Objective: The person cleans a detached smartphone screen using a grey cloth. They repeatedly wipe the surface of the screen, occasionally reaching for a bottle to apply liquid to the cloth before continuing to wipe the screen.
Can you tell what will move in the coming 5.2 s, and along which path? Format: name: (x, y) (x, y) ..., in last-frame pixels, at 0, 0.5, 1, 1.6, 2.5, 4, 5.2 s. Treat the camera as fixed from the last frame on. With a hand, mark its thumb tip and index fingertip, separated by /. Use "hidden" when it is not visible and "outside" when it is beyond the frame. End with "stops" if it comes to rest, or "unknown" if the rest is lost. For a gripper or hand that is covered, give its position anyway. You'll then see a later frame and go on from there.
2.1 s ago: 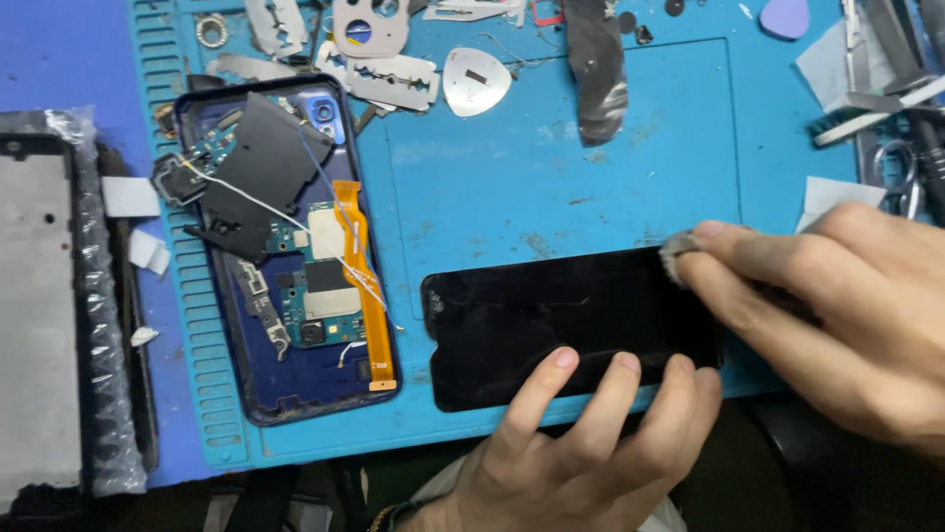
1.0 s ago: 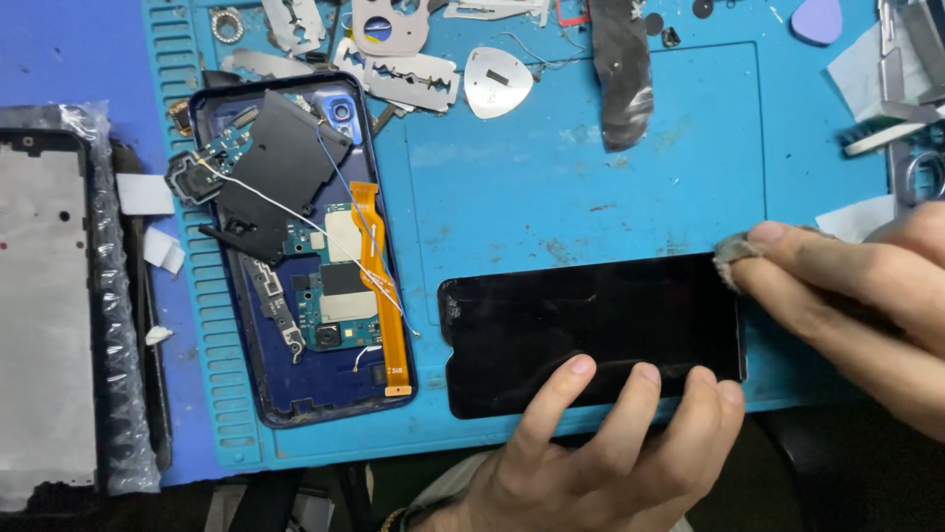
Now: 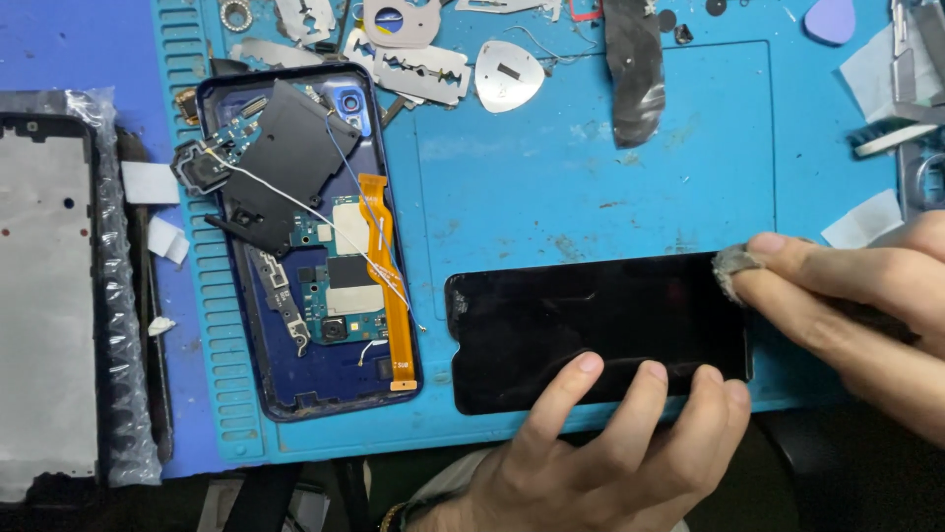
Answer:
small grey cloth: (731, 269) (746, 268) (749, 265) (722, 259) (699, 264) (702, 259) (686, 258)
right hand: (784, 306)/(736, 286) (791, 313)/(736, 283) (797, 300)/(743, 273) (778, 305)/(722, 274) (763, 310)/(710, 281) (740, 289)/(689, 274) (725, 291)/(671, 281)

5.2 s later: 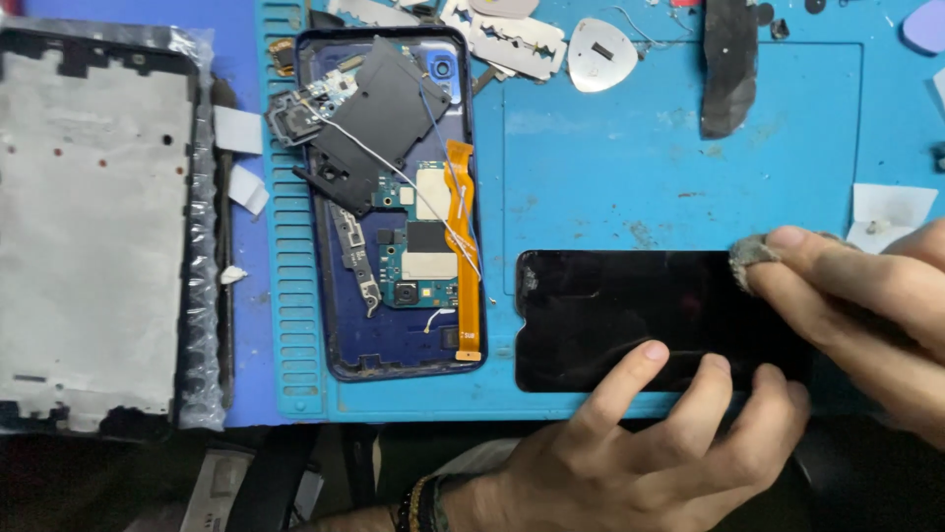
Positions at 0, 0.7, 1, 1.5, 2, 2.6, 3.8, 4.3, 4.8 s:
small grey cloth: (747, 259) (673, 258) (607, 260) (591, 260) (582, 265) (526, 273) (548, 287) (548, 267) (539, 264)
left hand: (761, 402)/(792, 380) (756, 415)/(788, 387) (750, 427)/(773, 411) (744, 425)/(775, 409) (733, 426)/(776, 412) (754, 298)/(765, 285) (715, 263)/(733, 254) (732, 269)/(746, 264) (741, 427)/(779, 412)
right hand: (783, 295)/(732, 279) (724, 298)/(677, 268) (670, 297)/(612, 263) (628, 308)/(579, 277) (596, 321)/(557, 274) (573, 326)/(595, 276) (579, 347)/(588, 309) (616, 370)/(654, 353) (501, 359)/(510, 308)

